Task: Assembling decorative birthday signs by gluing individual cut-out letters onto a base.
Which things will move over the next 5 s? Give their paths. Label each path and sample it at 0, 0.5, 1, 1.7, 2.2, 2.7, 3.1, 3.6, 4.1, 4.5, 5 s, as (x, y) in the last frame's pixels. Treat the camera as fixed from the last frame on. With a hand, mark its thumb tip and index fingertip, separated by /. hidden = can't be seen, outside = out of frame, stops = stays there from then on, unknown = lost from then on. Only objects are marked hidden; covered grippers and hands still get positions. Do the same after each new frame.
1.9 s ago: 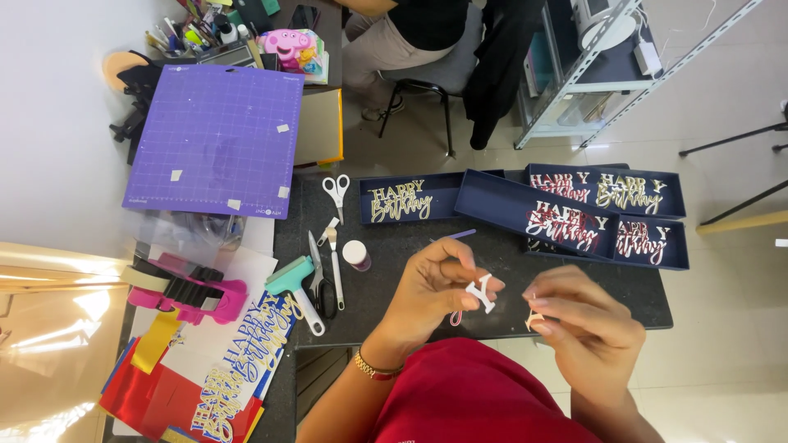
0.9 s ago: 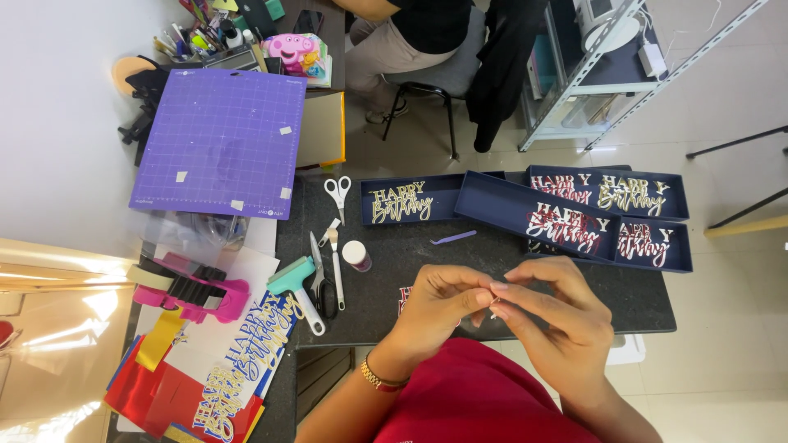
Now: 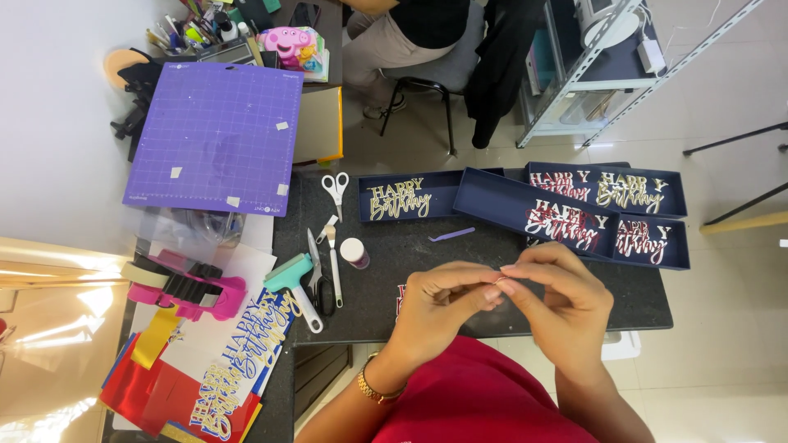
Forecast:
white cut-out letter Y backing: (498, 286) (497, 267) (498, 259) (499, 261) (499, 262) (504, 255) (507, 257) (513, 260) (515, 266) (516, 269) (517, 275)
red foil cut-out letter Y: (500, 279) (499, 271) (498, 265) (500, 264) (500, 263) (504, 255) (507, 257) (513, 260) (515, 266) (516, 269) (517, 276)
left hand: (495, 293)/(503, 279) (488, 279)/(488, 269) (485, 271)/(485, 256) (489, 271)/(486, 243) (489, 269)/(486, 242) (489, 268)/(484, 238) (494, 269)/(488, 242) (500, 269)/(491, 229) (507, 278)/(493, 231) (510, 283)/(492, 235) (512, 290)/(496, 241)
right hand: (500, 282)/(505, 269) (503, 265)/(506, 262) (508, 257)/(508, 257) (508, 257)/(517, 254) (506, 252)/(523, 253) (525, 255)/(526, 235) (516, 263)/(512, 266) (518, 266)/(519, 267) (512, 273)/(511, 269) (518, 277)/(521, 272) (517, 274)/(521, 271)

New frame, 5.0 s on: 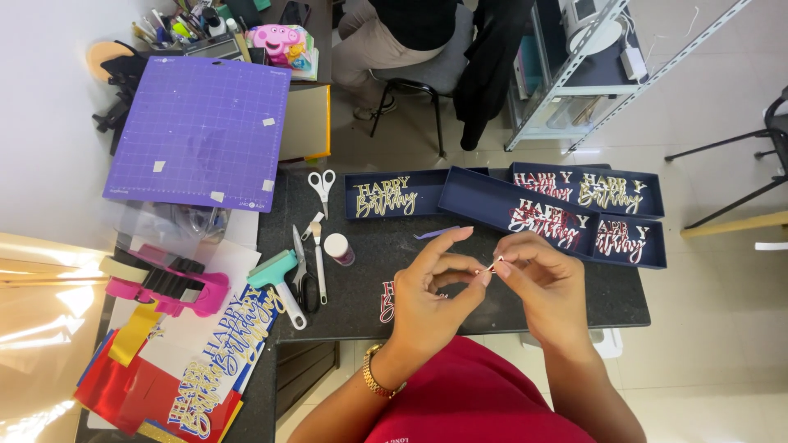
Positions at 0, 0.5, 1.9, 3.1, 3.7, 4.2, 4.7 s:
white cut-out letter Y backing: (494, 265) (490, 260) (495, 264) (448, 270) (435, 281) stops
red foil cut-out letter Y: (494, 266) (490, 260) (495, 264) (448, 270) (435, 281) stops
left hand: (488, 279)/(472, 230) (477, 271)/(460, 226) (469, 271)/(493, 278) (249, 373)/(319, 269) outside/(71, 368) unknown
right hand: (495, 265)/(498, 261) (497, 267)/(500, 235) (546, 285)/(542, 303) (450, 275)/(449, 275) (439, 274)/(444, 281) (457, 271)/(452, 272) (465, 249)/(462, 258)

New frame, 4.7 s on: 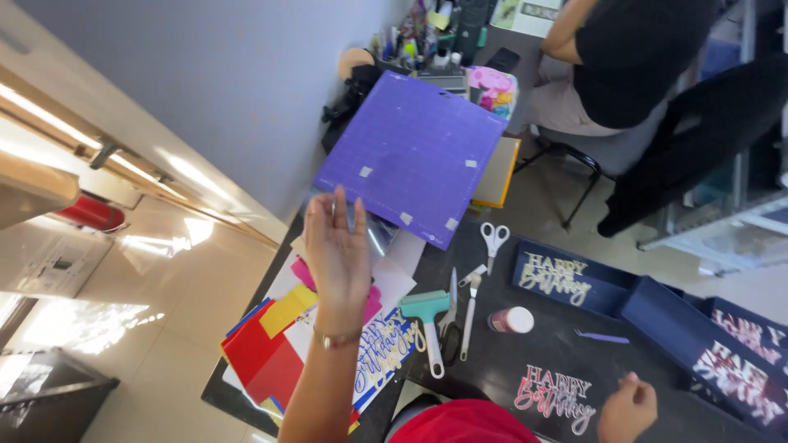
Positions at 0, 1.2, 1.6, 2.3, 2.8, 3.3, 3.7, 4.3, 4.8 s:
green cutting mat: hidden outside outside outside outside outside (636, 347) (596, 337) (595, 334)
right hand: (638, 376)/(628, 382) outside outside unknown

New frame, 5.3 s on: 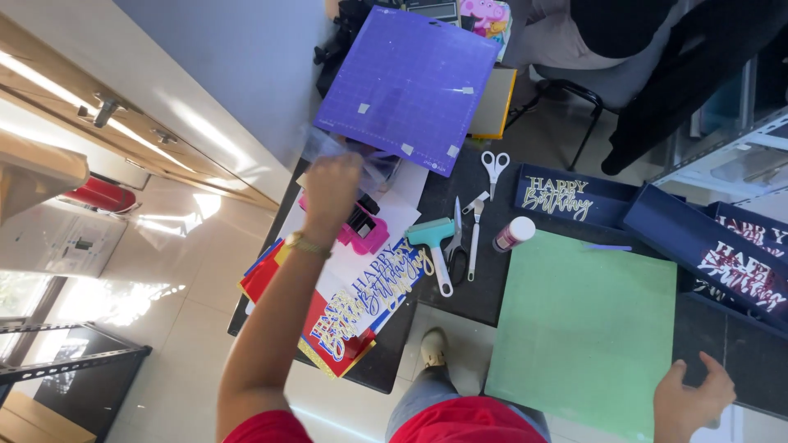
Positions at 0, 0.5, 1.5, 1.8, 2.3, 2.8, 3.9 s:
clear plastic sheet: (339, 150) (469, 171) (596, 320) (553, 339) stops
left hand: (345, 173)/(351, 171) (385, 225)/(398, 215) (538, 292)/(539, 262) (529, 291)/(530, 269) (510, 288)/(520, 264) (520, 273)/(525, 256) (523, 272)/(529, 247)
right hand: (683, 359)/(703, 352) (627, 284)/(577, 245) (699, 345)/(696, 327) (602, 318)/(603, 305) (587, 301)/(591, 291) (584, 293)/(587, 284) (582, 298)/(583, 292)

